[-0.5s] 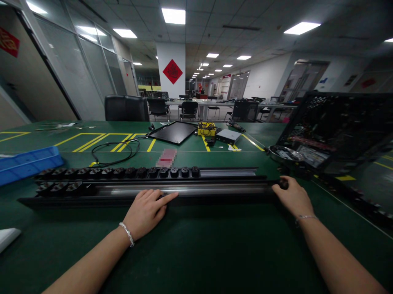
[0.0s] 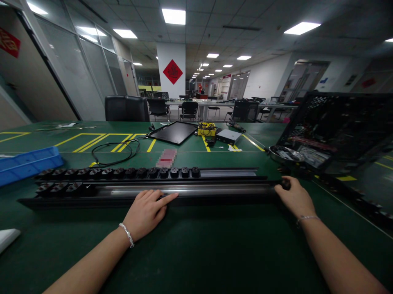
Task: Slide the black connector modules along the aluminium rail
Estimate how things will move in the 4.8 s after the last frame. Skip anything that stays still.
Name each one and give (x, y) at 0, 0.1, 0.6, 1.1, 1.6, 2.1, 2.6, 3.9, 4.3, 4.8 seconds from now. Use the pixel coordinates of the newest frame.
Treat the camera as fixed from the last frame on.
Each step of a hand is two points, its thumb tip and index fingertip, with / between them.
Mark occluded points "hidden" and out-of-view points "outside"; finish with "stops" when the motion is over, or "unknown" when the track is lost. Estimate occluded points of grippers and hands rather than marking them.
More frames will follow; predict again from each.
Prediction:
black connector module: (286, 184) (286, 184) (286, 184) (286, 184) (288, 185) (290, 185) (291, 184) stops
right hand: (277, 184)/(282, 179) (277, 184)/(282, 179) (277, 184)/(282, 179) (277, 184)/(284, 179) (278, 184)/(284, 180) (280, 184)/(285, 180) (282, 183)/(287, 181) (283, 183)/(288, 180) stops

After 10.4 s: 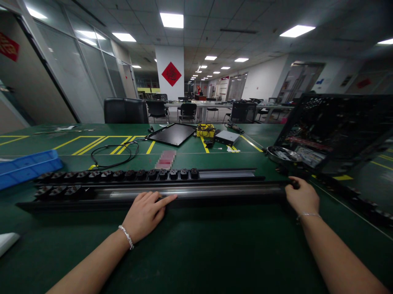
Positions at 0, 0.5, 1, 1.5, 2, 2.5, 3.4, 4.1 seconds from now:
black connector module: (295, 185) (297, 185) (299, 185) (300, 184) (301, 185) stops
right hand: (289, 185)/(288, 178) (289, 185)/(290, 178) (290, 185)/(295, 180) (291, 185)/(295, 180) (291, 185)/(296, 181) stops

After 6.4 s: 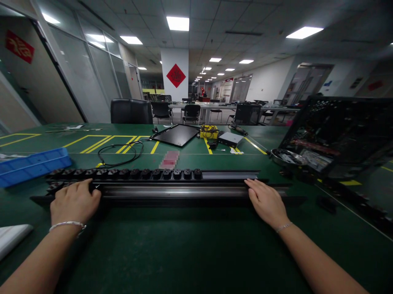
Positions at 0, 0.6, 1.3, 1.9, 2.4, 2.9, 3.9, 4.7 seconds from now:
black connector module with light markings: hidden (87, 189) (88, 188) (88, 188) (90, 188) (93, 188) stops
left hand: (98, 188)/(90, 180) (97, 186)/(92, 179) (99, 187)/(88, 182) (100, 186)/(88, 182) (99, 186)/(89, 182) (103, 186)/(93, 182) (102, 186)/(93, 182) (103, 186)/(98, 183)

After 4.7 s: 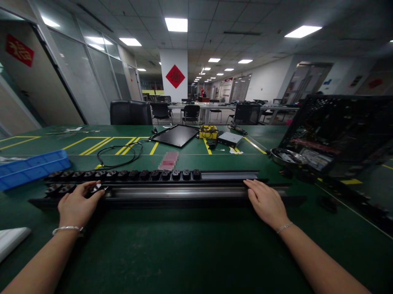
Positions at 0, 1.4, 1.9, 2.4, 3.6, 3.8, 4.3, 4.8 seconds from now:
black connector module with light markings: (94, 190) (97, 190) (98, 190) hidden (102, 190) stops

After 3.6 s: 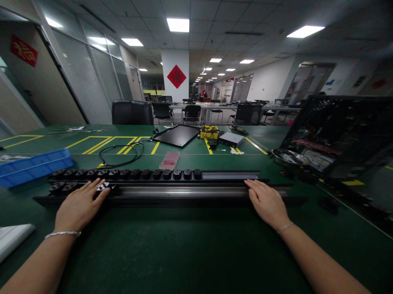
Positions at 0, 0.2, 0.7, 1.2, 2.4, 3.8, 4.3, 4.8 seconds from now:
left hand: (105, 192)/(103, 180) (104, 193)/(104, 181) (106, 190)/(104, 183) (108, 188)/(101, 188) (108, 190)/(103, 188) (107, 191)/(103, 189) (106, 191)/(104, 190) (108, 191)/(106, 190)

